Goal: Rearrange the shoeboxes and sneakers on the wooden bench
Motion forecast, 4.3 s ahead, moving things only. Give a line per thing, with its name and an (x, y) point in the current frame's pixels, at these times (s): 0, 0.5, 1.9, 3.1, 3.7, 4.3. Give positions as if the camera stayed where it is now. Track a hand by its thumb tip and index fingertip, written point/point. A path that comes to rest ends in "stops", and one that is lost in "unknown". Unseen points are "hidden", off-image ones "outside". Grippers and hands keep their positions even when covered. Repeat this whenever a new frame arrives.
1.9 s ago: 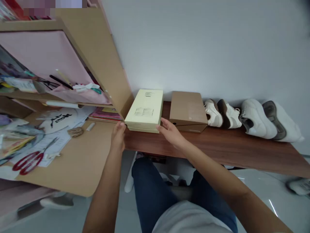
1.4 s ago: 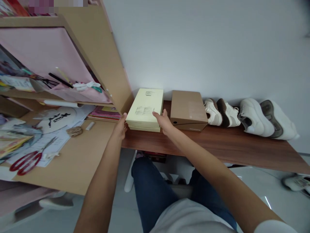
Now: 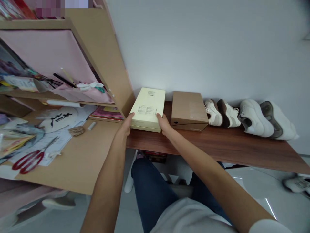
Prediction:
left hand: (134, 112)/(137, 114) (117, 108)/(125, 112) (142, 121)/(143, 122) (127, 111)/(127, 110) (128, 113)/(127, 112) (129, 114)/(127, 112)
right hand: (157, 113)/(158, 113) (157, 115)/(164, 110) (160, 110)/(164, 103) (154, 121)/(157, 109) (153, 124)/(155, 112) (154, 124)/(157, 115)

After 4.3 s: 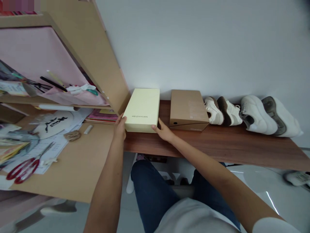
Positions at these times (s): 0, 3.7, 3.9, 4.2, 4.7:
brown cardboard shoebox: (188, 109) (190, 105) (189, 103) (185, 107) (180, 109)
left hand: (125, 116)/(124, 114) (174, 118)/(174, 118) (172, 113)/(169, 113) (171, 113)/(165, 110) (168, 115)/(164, 111)

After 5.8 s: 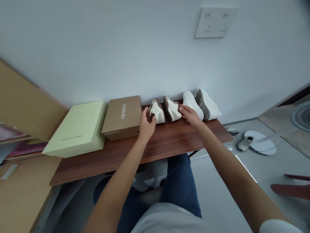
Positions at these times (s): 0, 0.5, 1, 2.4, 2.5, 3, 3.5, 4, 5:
large white sneaker: (208, 106) (208, 106) (208, 106) (208, 106) (208, 106) (209, 105) (208, 104) (205, 104) (202, 106)
left hand: (155, 118)/(148, 108) (164, 120)/(160, 118) (162, 118)/(158, 114) (164, 118)/(162, 112) (169, 117)/(167, 110) (195, 120)/(188, 113) (196, 116)/(193, 115) (198, 116)/(197, 115) (197, 117)/(195, 115)
right hand: (179, 108)/(178, 106) (173, 118)/(175, 111) (173, 116)/(174, 111) (169, 116)/(169, 110) (173, 112)/(174, 107) (212, 110)/(216, 105) (210, 114)/(211, 112) (210, 116)/(209, 110) (206, 117)/(204, 112)

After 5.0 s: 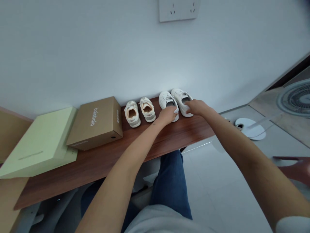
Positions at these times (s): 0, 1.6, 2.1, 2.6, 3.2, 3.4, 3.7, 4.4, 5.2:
pale yellow shoebox: (40, 142) (40, 142) (34, 146) (19, 150) (43, 142) stops
brown cardboard shoebox: (95, 123) (95, 123) (95, 123) (95, 123) (95, 123) (95, 123) (94, 123) (87, 131) (96, 124)
left hand: (177, 114)/(176, 112) (37, 214)/(36, 201) unknown

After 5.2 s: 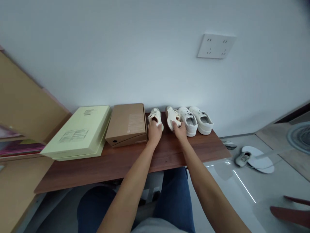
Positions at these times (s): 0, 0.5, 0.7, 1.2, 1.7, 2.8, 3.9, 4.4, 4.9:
pale yellow shoebox: (79, 132) (79, 132) (79, 132) (79, 132) (79, 132) (79, 132) (72, 135) (52, 140) (68, 137)
small cream sneaker: (155, 119) (160, 121) stops
small cream sneaker: (173, 118) (174, 121) (175, 120) (175, 120) (175, 120) (174, 120) (163, 124) stops
large white sneaker: (188, 121) (188, 121) (188, 121) (195, 115) (191, 119) stops
large white sneaker: (202, 120) (202, 120) (202, 120) (210, 114) (205, 118) (204, 120) stops
left hand: (160, 125)/(159, 125) (158, 130)/(154, 126) (183, 137)/(177, 127) (197, 125)/(194, 125) (194, 134)/(187, 126) (80, 187)/(74, 175) (55, 145)/(62, 143) (21, 152)/(30, 146) (30, 139)/(47, 136)
right hand: (172, 123)/(176, 123) (179, 131)/(181, 126) (201, 125)/(205, 121) (216, 121)/(217, 123) (212, 124)/(216, 124) (173, 133)/(178, 122) (128, 139)/(136, 124) (87, 155)/(95, 135) (70, 130)/(90, 120)

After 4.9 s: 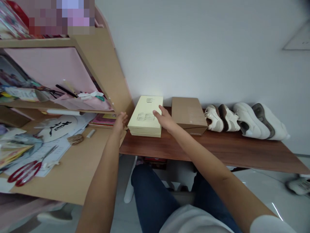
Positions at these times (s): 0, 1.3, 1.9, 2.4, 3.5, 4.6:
left hand: (122, 113)/(127, 113) (125, 116)/(133, 118) (130, 110)/(129, 111) (137, 118)/(135, 114) (125, 119)/(125, 120) (128, 123)/(127, 122)
right hand: (153, 110)/(158, 105) (156, 120)/(164, 115) (149, 116)/(155, 114) (145, 118)/(155, 113) (155, 123)/(157, 115) (156, 129)/(159, 122)

